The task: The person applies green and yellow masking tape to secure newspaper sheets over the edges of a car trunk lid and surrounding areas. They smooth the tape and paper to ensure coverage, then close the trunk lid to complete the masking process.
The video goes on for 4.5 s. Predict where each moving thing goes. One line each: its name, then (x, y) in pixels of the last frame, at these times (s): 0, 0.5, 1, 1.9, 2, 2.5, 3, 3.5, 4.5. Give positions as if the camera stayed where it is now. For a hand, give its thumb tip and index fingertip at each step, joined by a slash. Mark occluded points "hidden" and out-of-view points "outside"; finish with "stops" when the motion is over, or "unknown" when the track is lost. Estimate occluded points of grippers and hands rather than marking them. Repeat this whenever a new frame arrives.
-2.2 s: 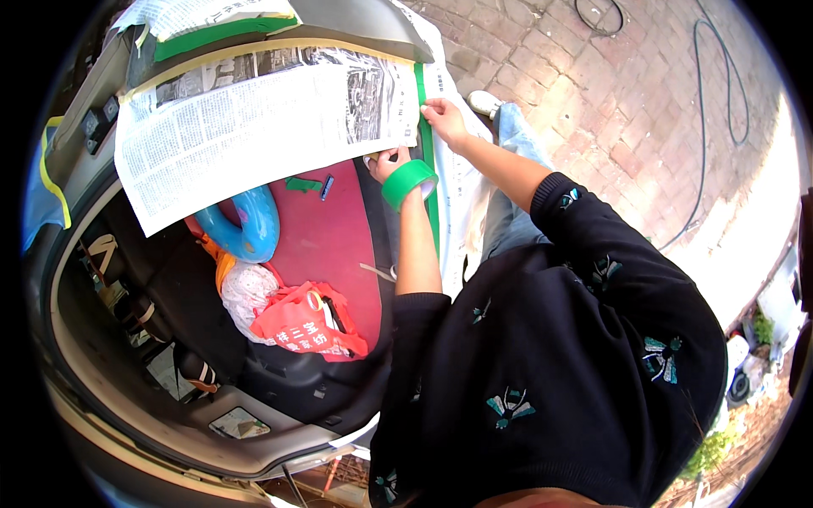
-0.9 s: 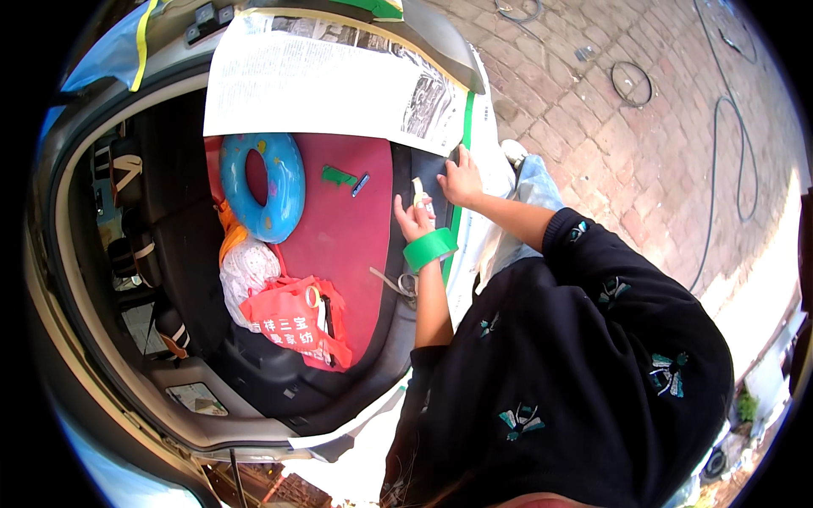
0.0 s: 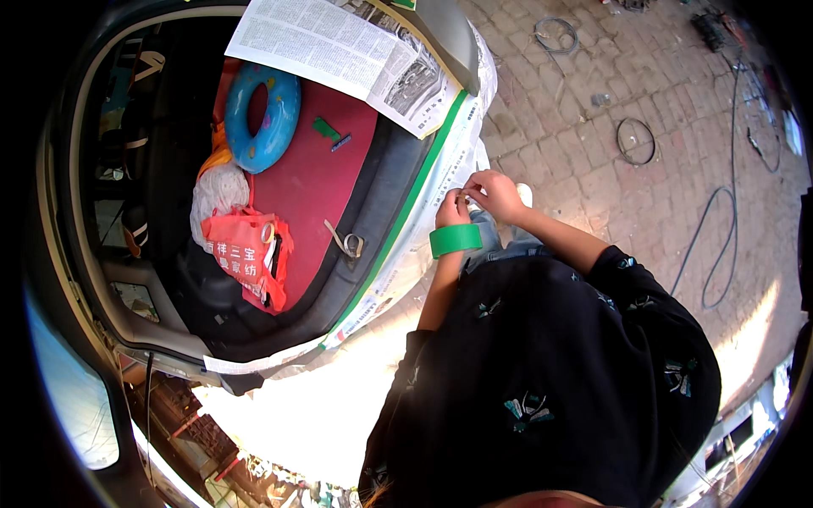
yellow masking tape roll: (461, 201) (456, 215) (462, 166) (470, 175) (468, 175) (464, 177) (458, 157) (462, 158) (482, 180)
left hand: (462, 197)/(459, 188) (449, 206)/(452, 207) (451, 154)/(451, 161) (442, 135)/(447, 150) (442, 136)/(447, 151) (441, 137)/(446, 152) (442, 137)/(448, 152) (444, 135)/(452, 152) (461, 178)/(474, 175)
right hand: (469, 193)/(471, 190) (470, 189)/(471, 185) (451, 136)/(454, 132) (450, 136)/(449, 131) (449, 139)/(449, 131) (444, 138)/(451, 129) (448, 132)/(457, 125) (452, 132)/(456, 130) (490, 183)/(481, 187)

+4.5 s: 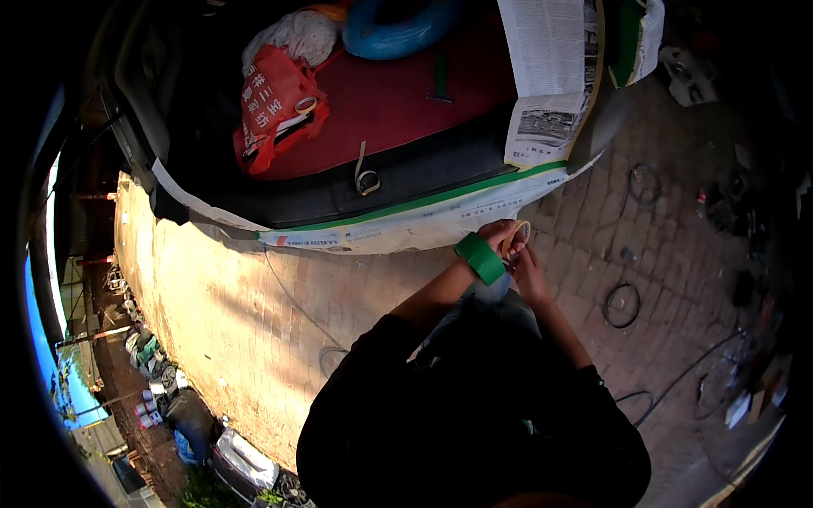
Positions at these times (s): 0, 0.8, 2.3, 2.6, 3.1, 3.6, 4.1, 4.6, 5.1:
yellow masking tape roll: (520, 236) (396, 330) (277, 273) (275, 262) (325, 313) (358, 374) (439, 361) (540, 294) (504, 244)
yellow masking tape roll: (305, 105) (305, 105) (303, 105) (288, 109) (320, 269) (391, 403) (523, 403) (639, 224) (617, 172)
left hand: (509, 221)/(519, 228) (399, 333)/(411, 337) (281, 250)/(293, 244) (280, 234)/(291, 223) (327, 276)/(344, 258) (392, 367)/(400, 320) (484, 364)/(509, 324) (587, 280)/(593, 255) (550, 214)/(558, 203)
right hand: (522, 244)/(510, 239) (407, 358)/(402, 281) (311, 121)/(311, 111) (302, 129)/(303, 122) (332, 288)/(337, 282) (379, 367)/(362, 366) (443, 338)/(431, 329) (610, 114)/(625, 99) (606, 75)/(622, 74)

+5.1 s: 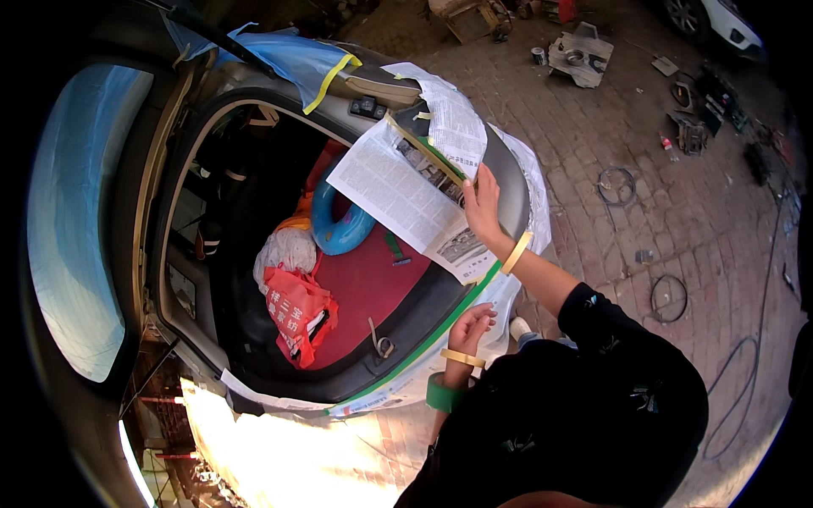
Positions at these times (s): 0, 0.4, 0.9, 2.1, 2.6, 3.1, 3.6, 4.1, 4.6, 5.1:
yellow masking tape roll: (462, 358) (456, 346) (465, 345) (379, 244) (336, 138) (340, 142) (370, 148) (353, 178) (352, 181) (375, 183)
yellow masking tape roll: (517, 251) (523, 216) (518, 187) (621, 262) (585, 166) (518, 87) (470, 86) (469, 96) (469, 99) (465, 105)
left hand: (485, 318)/(491, 306) (479, 308)/(483, 295) (485, 307)/(489, 296) (368, 190)/(381, 187) (315, 98)/(317, 91) (316, 109)/(309, 105) (312, 101)/(301, 99) (306, 129)/(296, 128) (315, 134)/(302, 135) (319, 135)/(300, 138)
right hand: (467, 184)/(481, 165) (454, 144)/(459, 117) (417, 141)/(431, 123) (525, 185)/(522, 178) (480, 122)/(477, 118) (407, 71)/(399, 67) (361, 85)/(350, 71) (356, 93)/(350, 76) (355, 93)/(352, 75) (349, 101)/(340, 79)

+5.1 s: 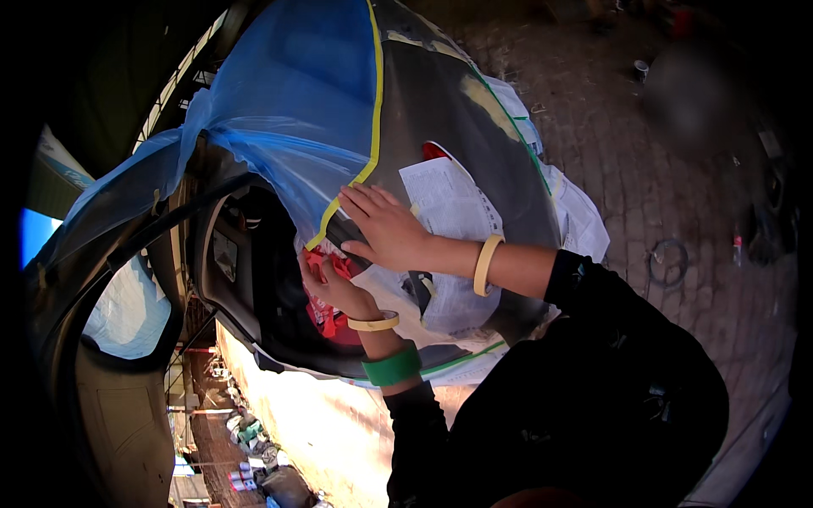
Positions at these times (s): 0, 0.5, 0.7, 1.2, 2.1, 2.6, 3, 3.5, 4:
yellow masking tape roll: (372, 321) (391, 309) (388, 308) (409, 340) (460, 482) outside outside outside (360, 497)
yellow masking tape roll: (486, 264) (546, 283) (553, 294) (640, 308) (492, 490) outside (454, 502) (354, 504) outside
left hand: (324, 258)/(307, 249) (352, 231)/(332, 206) (349, 237)/(328, 216) (390, 252)/(351, 229) (463, 429)/(452, 417) (474, 499)/(482, 500) (451, 502)/(457, 502) (386, 494)/(394, 496) (362, 483)/(366, 481)
right hand: (349, 243)/(342, 199) (394, 270)/(386, 260) (584, 466)/(579, 421) (738, 459)/(717, 442) outside outside (387, 467)/(404, 470) (335, 491)/(343, 489) outside

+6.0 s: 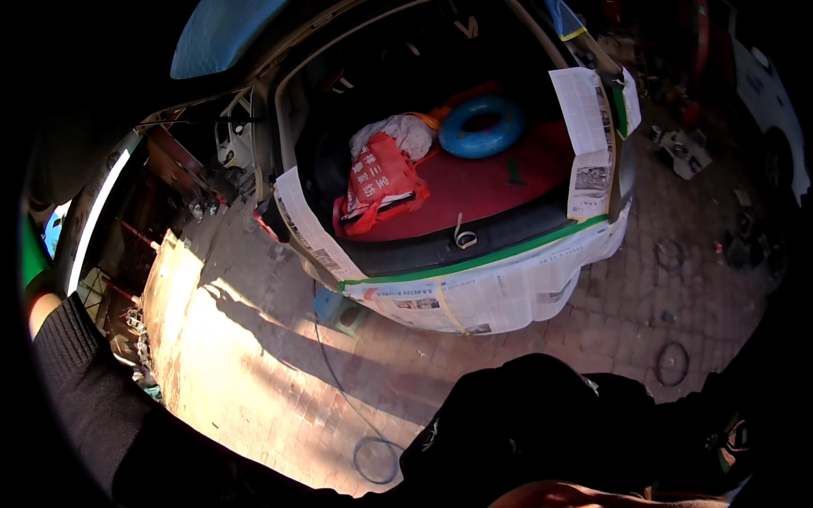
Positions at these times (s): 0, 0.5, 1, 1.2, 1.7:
yellow masking tape roll: hidden hidden (299, 400) (333, 443) (409, 436)
yellow masking tape roll: hidden hidden (702, 343) (627, 416) hidden
car trunk lid with blue-masked window: (140, 70) outside hidden (430, 110) (448, 247)
right hand: (542, 279)/(541, 264) (619, 77)/(615, 62) unknown

